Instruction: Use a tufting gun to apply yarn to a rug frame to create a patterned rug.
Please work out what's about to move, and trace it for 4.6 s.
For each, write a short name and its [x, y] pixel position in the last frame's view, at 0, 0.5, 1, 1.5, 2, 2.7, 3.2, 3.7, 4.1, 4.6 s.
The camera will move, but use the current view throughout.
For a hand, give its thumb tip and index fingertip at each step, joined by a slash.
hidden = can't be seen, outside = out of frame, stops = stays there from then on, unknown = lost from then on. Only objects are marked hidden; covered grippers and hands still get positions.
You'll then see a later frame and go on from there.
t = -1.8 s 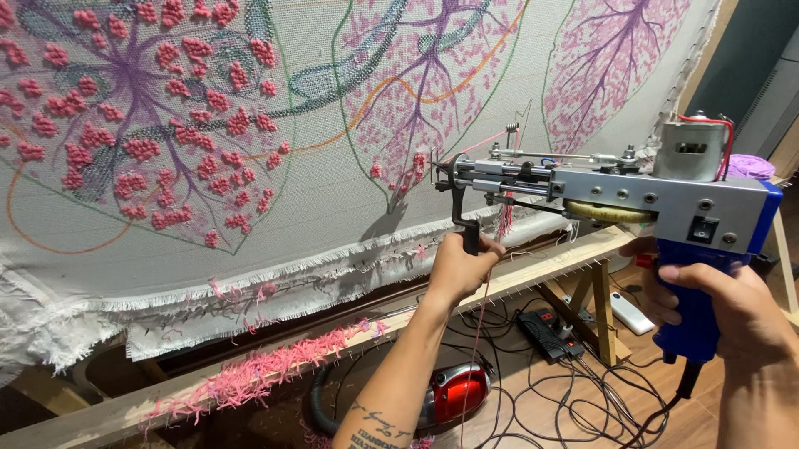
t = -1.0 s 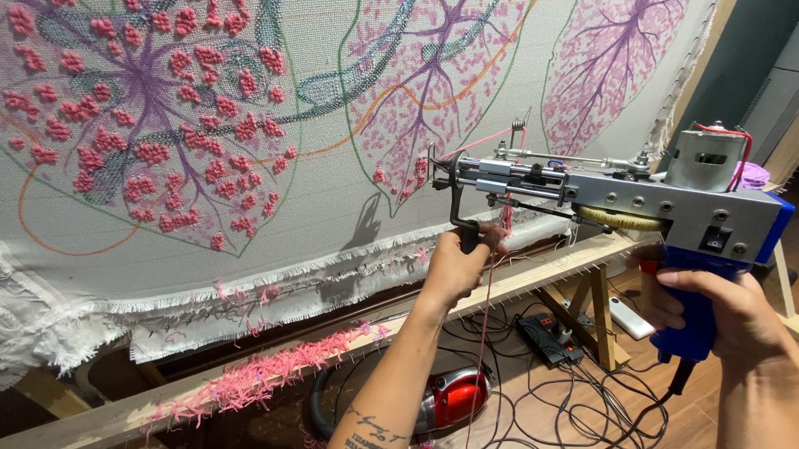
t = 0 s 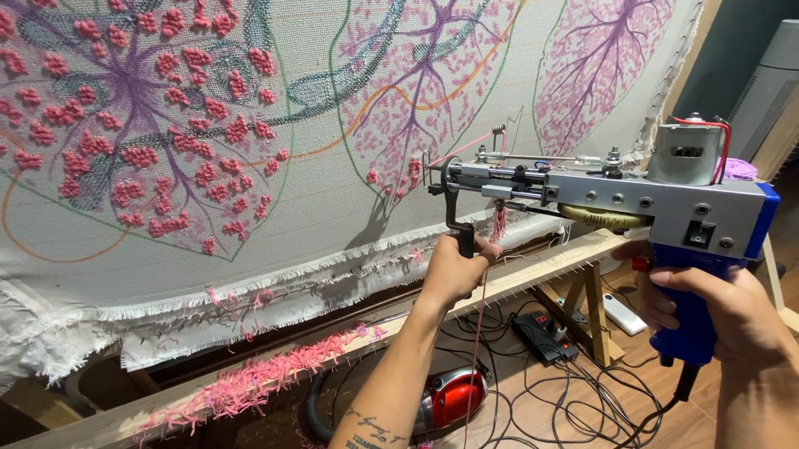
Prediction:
blue and silver tufting gun: [643, 207] [632, 205] [628, 203] [584, 204] [546, 202] [588, 202] [672, 203] [659, 200] [642, 204] [615, 199]
left hand: [493, 253]/[497, 257] [498, 243]/[489, 237] [495, 240]/[489, 241] [465, 231]/[455, 236] [418, 224]/[414, 206] [470, 225]/[462, 217] [507, 231]/[511, 236] [511, 241]/[506, 252] [511, 238]/[502, 258] [488, 237]/[482, 244]
right hand: [661, 281]/[623, 252] [651, 277]/[620, 255] [652, 272]/[634, 261] [594, 261]/[592, 245] [550, 260]/[551, 250] [598, 267]/[593, 254] [690, 280]/[662, 246] [678, 275]/[653, 254] [666, 274]/[635, 257] [628, 270]/[612, 259]

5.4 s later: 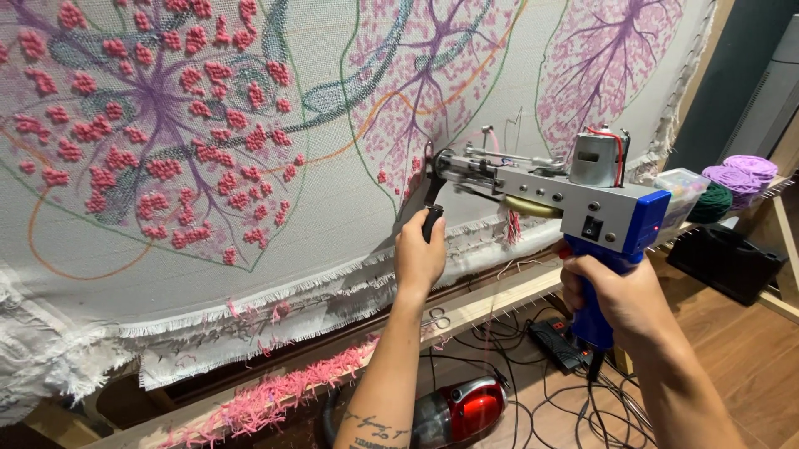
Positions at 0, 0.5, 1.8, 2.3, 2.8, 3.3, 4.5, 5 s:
blue and silver tufting gun: [564, 202] [613, 193] [631, 202] [604, 200] [561, 195] [563, 192] [620, 200] [592, 199]
left hand: [437, 223]/[437, 218] [490, 222]/[498, 215] [514, 242]/[507, 249] [495, 232]/[490, 241] [440, 219]/[432, 231] [444, 216]/[435, 230] [511, 235]/[512, 241] [485, 225]/[485, 231]
right hand: [571, 264]/[566, 255] [632, 268]/[615, 252] [662, 276]/[642, 260] [630, 274]/[624, 252] [571, 259]/[568, 255] [570, 256]/[563, 249] [653, 277]/[639, 260] [615, 271]/[615, 260]

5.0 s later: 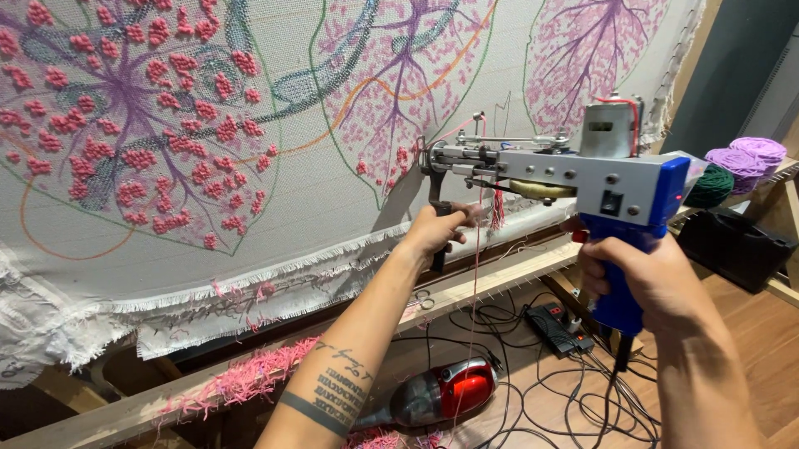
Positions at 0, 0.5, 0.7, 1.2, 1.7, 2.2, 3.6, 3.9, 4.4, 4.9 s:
blue and silver tufting gun: [574, 182] [538, 182] [534, 180] [587, 172] [645, 176] [590, 179] [537, 170] [552, 167] [630, 166] [685, 152]
left hand: [474, 210]/[475, 216] [429, 198]/[426, 211] [431, 197]/[430, 208] [477, 202]/[481, 182] [516, 226]/[519, 228] [498, 224]/[492, 234] [408, 197]/[408, 201] [433, 198]/[424, 200] [506, 196]/[519, 203] [504, 189]/[484, 211]
right hand: [592, 252]/[593, 241] [547, 240]/[538, 237] [532, 242]/[535, 244] [608, 247]/[612, 238] [669, 261]/[635, 232] [616, 253]/[605, 234] [534, 233]/[524, 222] [551, 234]/[547, 228] [650, 243]/[631, 233] [697, 241]/[664, 207]

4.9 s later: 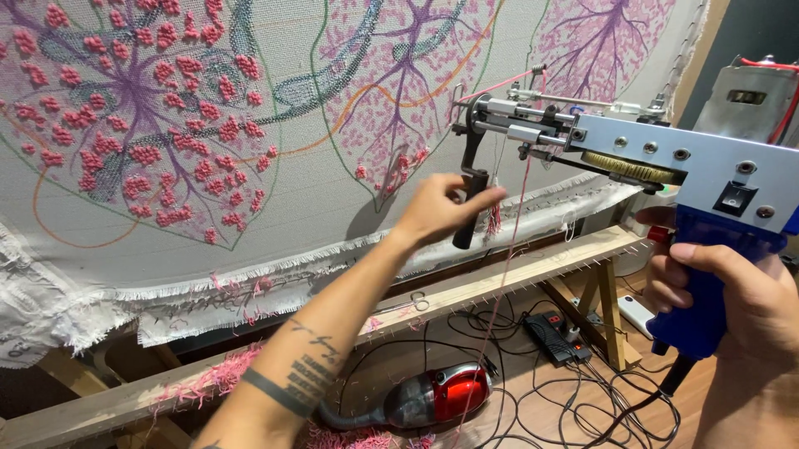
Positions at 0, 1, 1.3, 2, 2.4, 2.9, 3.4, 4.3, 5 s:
blue and silver tufting gun: [674, 162] [712, 159] [702, 163] [667, 171] [658, 171] [655, 172] [654, 171] [652, 175] [644, 193]
left hand: [499, 194]/[481, 215] [432, 170]/[415, 159] [418, 156]/[417, 159] [422, 161]/[418, 156] [421, 172]/[411, 165] [422, 174]/[416, 161] [430, 181]/[427, 181] [424, 183]/[422, 187] [492, 213]/[501, 195]
right hand: [683, 250]/[653, 216] [709, 252]/[679, 217] [708, 261]/[682, 227] [672, 264]/[653, 231] [667, 263]/[652, 232] [663, 264]/[648, 235] [664, 266]/[644, 233] [663, 272]/[643, 238] [668, 274]/[640, 249]

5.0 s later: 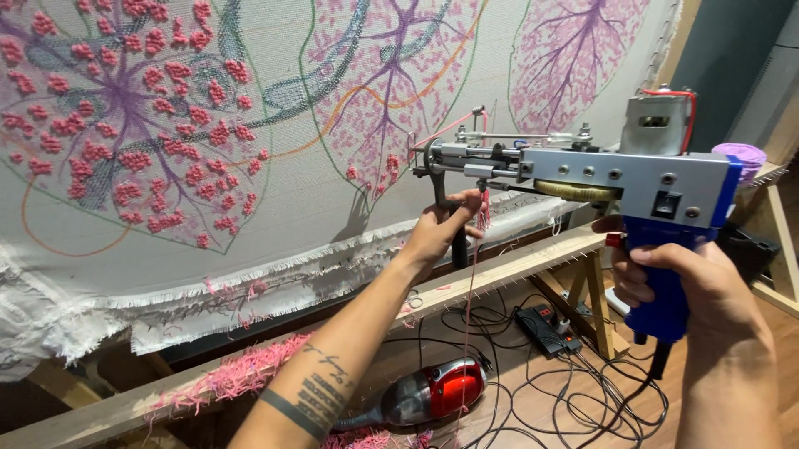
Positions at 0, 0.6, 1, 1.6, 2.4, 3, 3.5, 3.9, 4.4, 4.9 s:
blue and silver tufting gun: [614, 181] [600, 184] [580, 183] [558, 184] [483, 184] [510, 179] [571, 173] [575, 170] [571, 172] [544, 178]
left hand: [473, 205]/[481, 189] [496, 220]/[497, 230] [484, 208]/[485, 212] [467, 208]/[466, 219] [397, 207]/[397, 216] [420, 197]/[418, 189] [468, 205]/[454, 216] [468, 201]/[473, 204] [469, 213]/[474, 212] [462, 214]/[464, 218]
right hand: [639, 257]/[614, 235] [627, 259]/[606, 230] [603, 253]/[587, 236] [584, 254]/[574, 231] [491, 240]/[494, 248] [516, 241]/[516, 227] [589, 246]/[570, 225] [592, 244]/[574, 224] [590, 244]/[586, 234] [567, 248]/[555, 230]

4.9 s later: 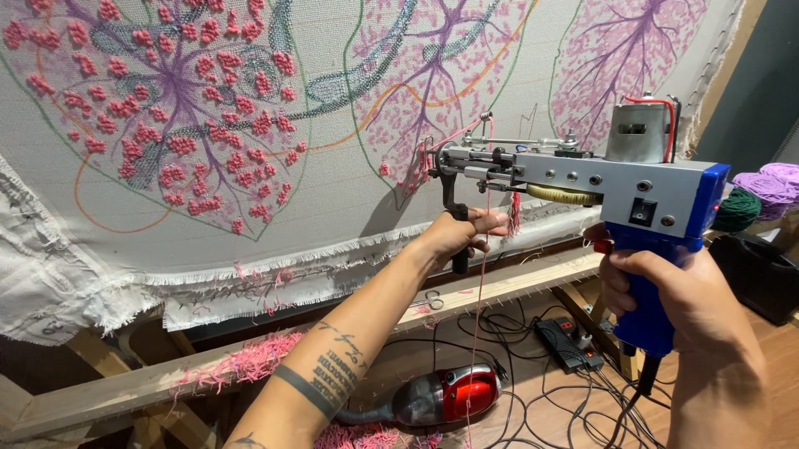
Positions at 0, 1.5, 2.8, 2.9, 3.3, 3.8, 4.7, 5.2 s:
blue and silver tufting gun: [597, 186] [559, 175] [727, 162] [731, 164] [728, 162] [699, 175] [612, 187] [607, 188]
left hand: [503, 217]/[503, 221] [462, 192]/[462, 196] [425, 160]/[411, 157] [420, 157]/[410, 159] [395, 150]/[399, 150] [405, 144]/[412, 143] [471, 218]/[456, 212] [501, 229]/[506, 236]
right hand: [619, 261]/[606, 241] [565, 244]/[559, 231] [730, 257]/[685, 217] [733, 259]/[687, 220] [727, 259]/[681, 223] [709, 274]/[688, 256] [639, 265]/[622, 241] [635, 265]/[615, 243]

